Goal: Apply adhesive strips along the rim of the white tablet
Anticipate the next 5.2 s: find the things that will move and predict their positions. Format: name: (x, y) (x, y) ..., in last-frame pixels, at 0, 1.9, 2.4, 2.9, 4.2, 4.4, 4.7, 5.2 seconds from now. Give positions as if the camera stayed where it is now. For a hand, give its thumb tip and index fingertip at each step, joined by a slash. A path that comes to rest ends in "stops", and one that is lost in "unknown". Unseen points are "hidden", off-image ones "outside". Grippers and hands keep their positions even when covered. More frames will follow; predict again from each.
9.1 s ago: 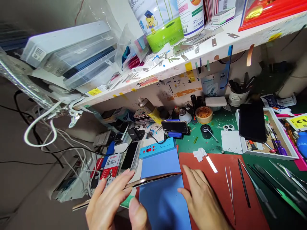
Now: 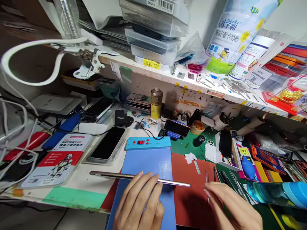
white tablet: (140, 178) (147, 179) (140, 182) (138, 189) (136, 187) (136, 187) (142, 193) (149, 187)
left hand: (151, 193)/(162, 185) (101, 182)/(103, 169) (93, 199)/(86, 183) (119, 210)/(129, 193) (163, 200)/(176, 186) (165, 200)/(177, 187) (143, 220)/(163, 201) (88, 200)/(92, 182)

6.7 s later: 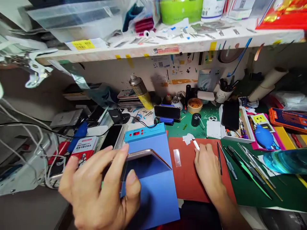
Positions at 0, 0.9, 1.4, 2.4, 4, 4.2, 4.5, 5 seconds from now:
white tablet: (141, 164) (135, 159) (129, 163) (130, 159) (137, 160) (139, 157) (142, 149) (146, 146)
black squeeze bottle with needle tip: (196, 119) (196, 119) (196, 119) (196, 119) (202, 121) (204, 147) (194, 182) (189, 176)
narrow silvery strip: (196, 145) (176, 166) (175, 165) (176, 164) (176, 160) stops
left hand: (131, 172)/(127, 148) (146, 140)/(135, 128) (145, 144)/(144, 130) (144, 141)/(140, 119) (141, 128)/(147, 126) (143, 124)/(149, 123) (146, 119)/(149, 117) (148, 117)/(151, 114)
right hand: (200, 151)/(196, 153) (178, 168)/(174, 170) (176, 169)/(173, 170) (176, 168)/(174, 169) (192, 126)/(200, 117) (193, 153)/(197, 139) (190, 187)/(187, 175) (185, 183)/(182, 171)

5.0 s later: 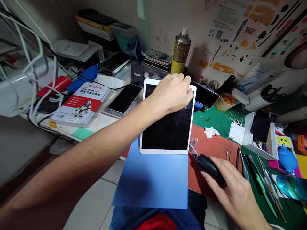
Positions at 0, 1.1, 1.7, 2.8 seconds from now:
white tablet: (167, 120) (165, 122) (153, 134) (156, 135)
black squeeze bottle with needle tip: (211, 169) (233, 138) (212, 161) (232, 139)
left hand: (187, 88)/(185, 87) (183, 90)/(180, 90) (160, 97)/(157, 102) (166, 102)/(161, 99)
right hand: (206, 173)/(207, 161) (224, 139)/(232, 133) (205, 170)/(204, 158) (223, 143)/(230, 139)

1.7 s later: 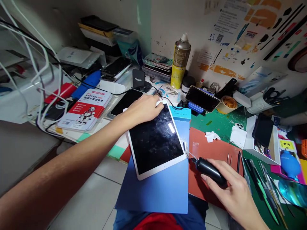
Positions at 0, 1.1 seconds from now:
black squeeze bottle with needle tip: (211, 172) (231, 148)
left hand: (160, 103)/(158, 106) (167, 106)/(162, 103)
right hand: (206, 176)/(204, 164) (224, 149)/(231, 144)

